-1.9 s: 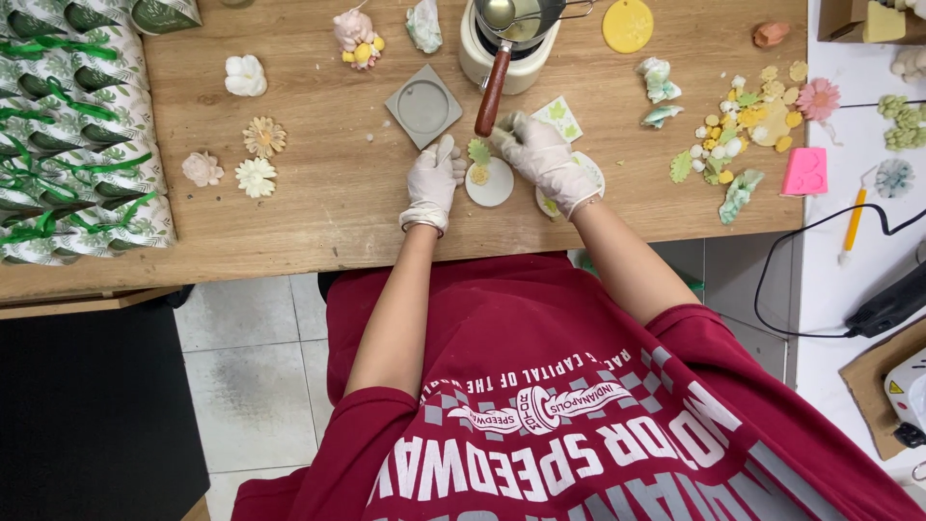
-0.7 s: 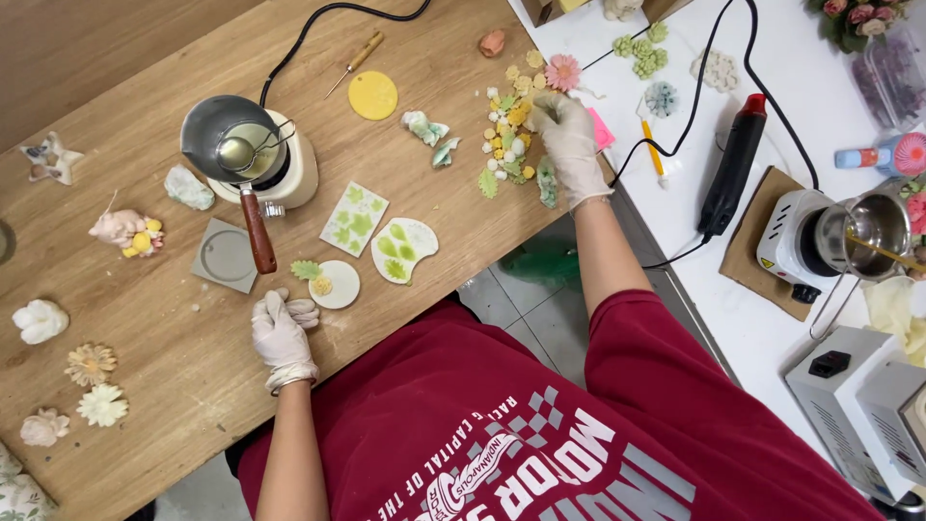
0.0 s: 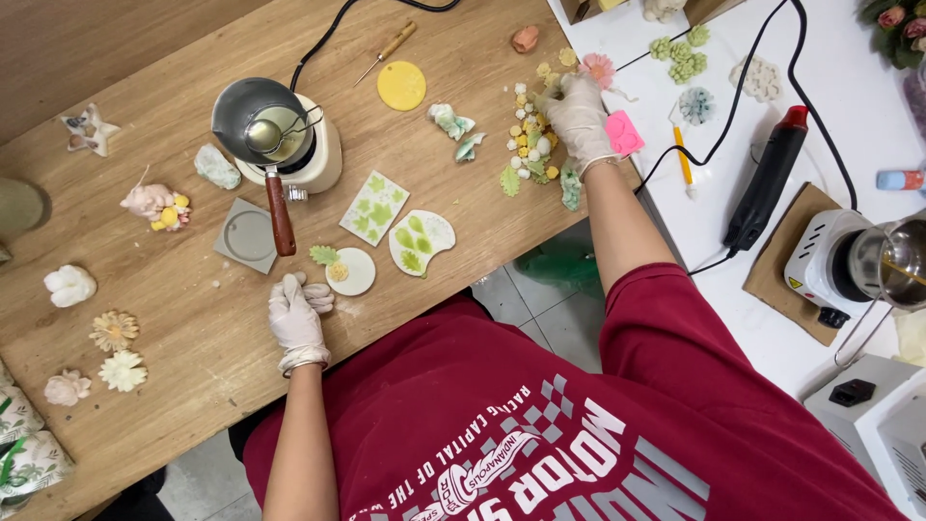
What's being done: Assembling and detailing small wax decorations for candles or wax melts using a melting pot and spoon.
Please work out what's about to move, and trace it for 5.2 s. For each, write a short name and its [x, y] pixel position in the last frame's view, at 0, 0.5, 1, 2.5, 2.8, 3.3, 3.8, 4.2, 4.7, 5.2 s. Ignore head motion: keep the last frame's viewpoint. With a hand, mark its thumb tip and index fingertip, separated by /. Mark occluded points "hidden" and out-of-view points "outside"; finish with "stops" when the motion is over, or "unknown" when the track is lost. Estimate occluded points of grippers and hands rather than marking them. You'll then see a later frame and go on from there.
small green maple-shaped wax leaf: [524, 122] [515, 148] [397, 234] [300, 260] [311, 254] [475, 208] [479, 216] stops
light green lobed wax leaf: [509, 181] [509, 181] [509, 181] [509, 181] [509, 181] [509, 181] [497, 170] [449, 213] [313, 282] [308, 290]
left hand: [289, 276]/[304, 278] [290, 273]/[306, 277] [290, 275]/[305, 273] [326, 250]/[310, 243] [317, 253]/[304, 249] [304, 264]/[302, 256] [296, 263]/[295, 256] [294, 289]/[292, 281] [308, 293]/[319, 281] [303, 301]/[302, 274]
right hand: [534, 100]/[553, 98] [531, 144]/[523, 137] [426, 223]/[422, 218] [327, 248]/[330, 245] [335, 238]/[335, 230] [489, 195]/[497, 198] [486, 178]/[520, 171] [462, 207]/[460, 197] [343, 238]/[329, 254] [330, 279]/[319, 283]

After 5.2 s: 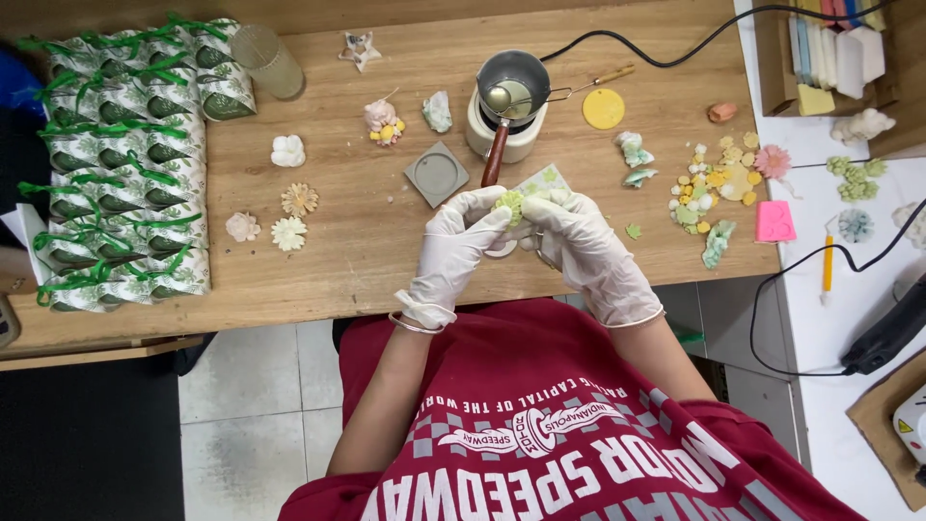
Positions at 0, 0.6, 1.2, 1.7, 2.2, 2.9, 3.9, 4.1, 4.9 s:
light green lobed wax leaf: [509, 205] [516, 216] [486, 211] [481, 212] [475, 204] [479, 204] [472, 204] [474, 205] [482, 213]
left hand: [504, 210]/[505, 195] [511, 220]/[513, 208] [477, 214]/[483, 209] [475, 216]/[478, 205] [468, 209]/[474, 204] [471, 208]/[476, 204] [465, 208]/[470, 205] [468, 209]/[471, 209] [467, 217]/[458, 188]
right hand: [536, 202]/[519, 205] [540, 215]/[515, 212] [505, 220]/[492, 212] [503, 212]/[481, 215] [491, 215]/[478, 210] [496, 217]/[483, 215] [496, 215]/[486, 216] [499, 212]/[498, 222] [509, 194]/[496, 202]

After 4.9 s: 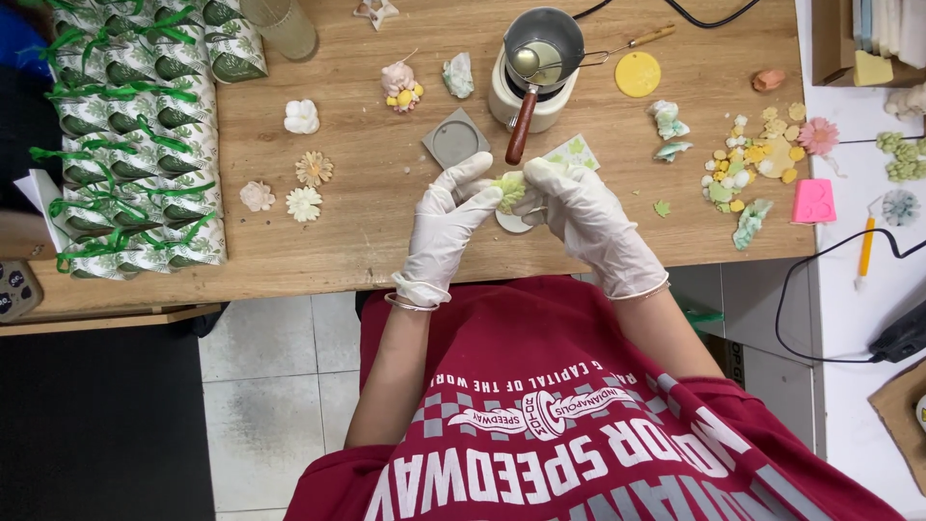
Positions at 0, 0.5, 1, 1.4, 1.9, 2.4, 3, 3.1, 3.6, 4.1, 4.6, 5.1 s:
light green lobed wax leaf: [509, 188] [498, 185] [490, 177] [490, 180] [490, 181] [493, 186] [477, 199] [474, 199] [477, 225] hidden hidden hidden
pale green wax leaf: hidden hidden hidden hidden hidden hidden hidden hidden hidden [660, 154] [535, 162] [513, 172]
left hand: [493, 192]/[484, 161] [487, 189]/[474, 152] [480, 180]/[468, 150] [486, 184]/[473, 151] [490, 191]/[471, 152] [487, 189]/[474, 156] [472, 200]/[470, 192] [467, 203]/[465, 194] [476, 220]/[469, 199] [551, 202]/[552, 204] [519, 160]/[524, 169] [485, 166]/[490, 175]
right hand: [540, 169]/[525, 177] [516, 179]/[500, 178] [518, 172]/[493, 174] [516, 174]/[495, 180] [509, 179]/[490, 176] [545, 162]/[529, 168] [694, 211]/[695, 206] [735, 204]/[738, 199] [709, 182]/[714, 165] [673, 158]/[664, 151] [550, 165]/[540, 160] [532, 175]/[527, 175]

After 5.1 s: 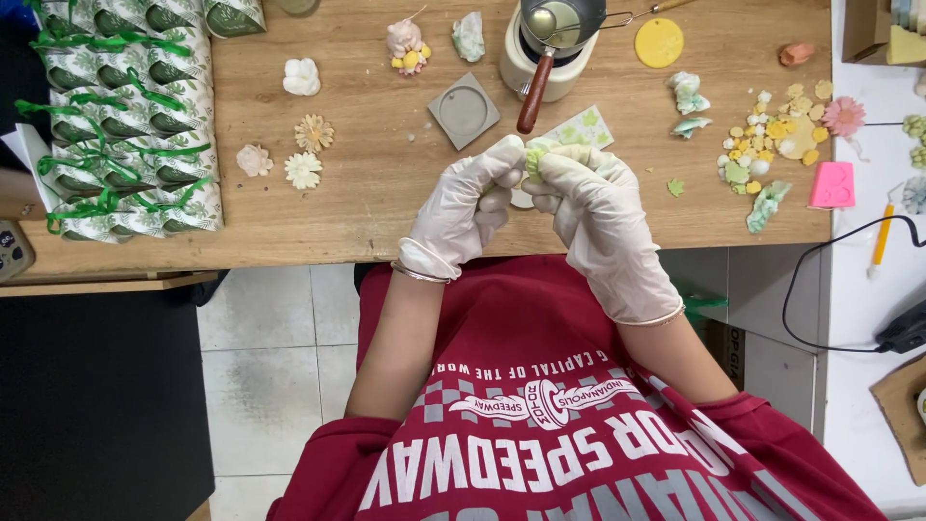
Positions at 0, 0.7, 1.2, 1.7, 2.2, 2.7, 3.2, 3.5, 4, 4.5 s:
pale green wax leaf: [535, 158] [534, 163] [532, 160] [540, 158] [533, 164] [545, 157] [543, 160] [552, 156] [552, 150] [559, 150]
left hand: [505, 150]/[511, 159] [508, 152]/[510, 164] [508, 154]/[502, 165] [513, 161]/[524, 160] [510, 163]/[515, 166] [524, 166]/[523, 174] [515, 163]/[522, 171] [530, 173]/[534, 169] [536, 168]/[539, 164] [548, 174]/[551, 165]
right hand: [555, 161]/[550, 161] [555, 167]/[542, 161] [542, 167]/[539, 158] [560, 161]/[552, 155] [550, 167]/[542, 161] [557, 162]/[548, 152] [564, 163]/[548, 151] [575, 162]/[564, 149] [570, 156]/[557, 156] [580, 156]/[569, 149]

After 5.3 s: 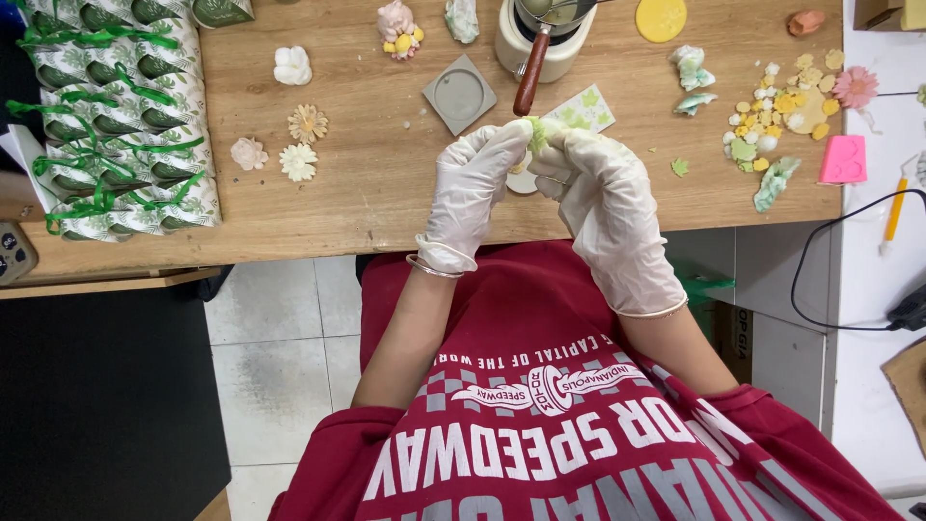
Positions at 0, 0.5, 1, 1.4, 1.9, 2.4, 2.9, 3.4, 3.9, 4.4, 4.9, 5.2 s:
metal spoon with wire handle: [573, 3] [573, 3] [573, 3] [573, 3] [573, 3] [573, 3] [573, 3] [573, 3] outside outside outside outside
light green lobed wax leaf: hidden hidden hidden [480, 172] [517, 148] [511, 135] [494, 142] [485, 157] [469, 138] [469, 138] [458, 136] [463, 112]
pale green wax leaf: [537, 135] [541, 138] [516, 135] [546, 130] [490, 127] [494, 126] [499, 124] [502, 122] [482, 108] [472, 114] [458, 111] [463, 84]
left hand: [519, 133]/[521, 140] [524, 143]/[528, 134] [500, 136]/[504, 136] [453, 121]/[482, 107] [491, 131]/[482, 98] [521, 146]/[495, 94] [508, 150]/[494, 118] [493, 122]/[499, 124] [468, 101]/[472, 99] [457, 104]/[460, 107] [442, 100]/[448, 102] [448, 74]/[450, 76]
right hand: [582, 140]/[557, 137] [564, 149]/[548, 140] [539, 143]/[526, 144] [560, 135]/[552, 134] [534, 151]/[521, 147] [542, 146]/[531, 143] [518, 148]/[510, 140] [542, 111]/[538, 106] outside outside outside outside

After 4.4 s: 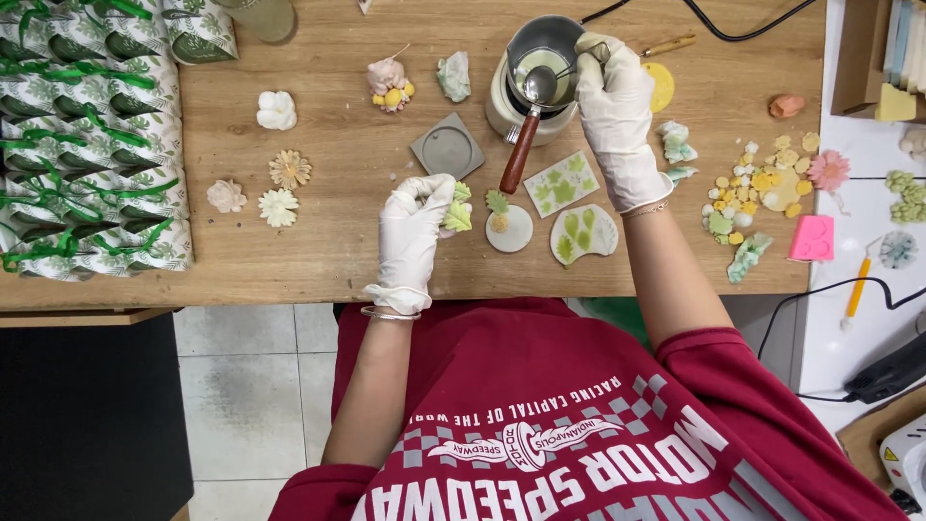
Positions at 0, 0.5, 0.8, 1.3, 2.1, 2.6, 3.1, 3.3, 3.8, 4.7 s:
metal spoon with wire handle: [570, 71] [575, 76] [592, 72] [589, 68] [578, 96] [503, 203] [493, 219] [493, 206] [568, 83] [555, 93]
light green lobed wax leaf: [457, 216] [447, 214] [453, 193] [447, 198] [440, 186] [440, 182] [441, 181] [444, 182] [463, 203] [477, 223]
pale green wax leaf: [462, 192] [448, 189] [454, 165] [454, 164] [438, 157] [434, 153] [437, 155] [438, 156] [464, 179] [483, 184]
left hand: [447, 183]/[449, 184] [432, 180]/[438, 179] [439, 157]/[441, 156] [441, 156]/[440, 152] [427, 152]/[424, 146] [422, 151]/[420, 143] [424, 151]/[422, 144] [427, 152]/[424, 145] [453, 171]/[453, 166] [476, 192]/[476, 185]
right hand: [583, 56]/[580, 43] [615, 60]/[596, 52] [626, 50]/[608, 51] [630, 47]/[612, 42] [641, 69]/[613, 68] [545, 191]/[530, 172] [513, 209]/[513, 203] [533, 191]/[523, 187] [584, 38]/[581, 44] [493, 192]/[485, 160]

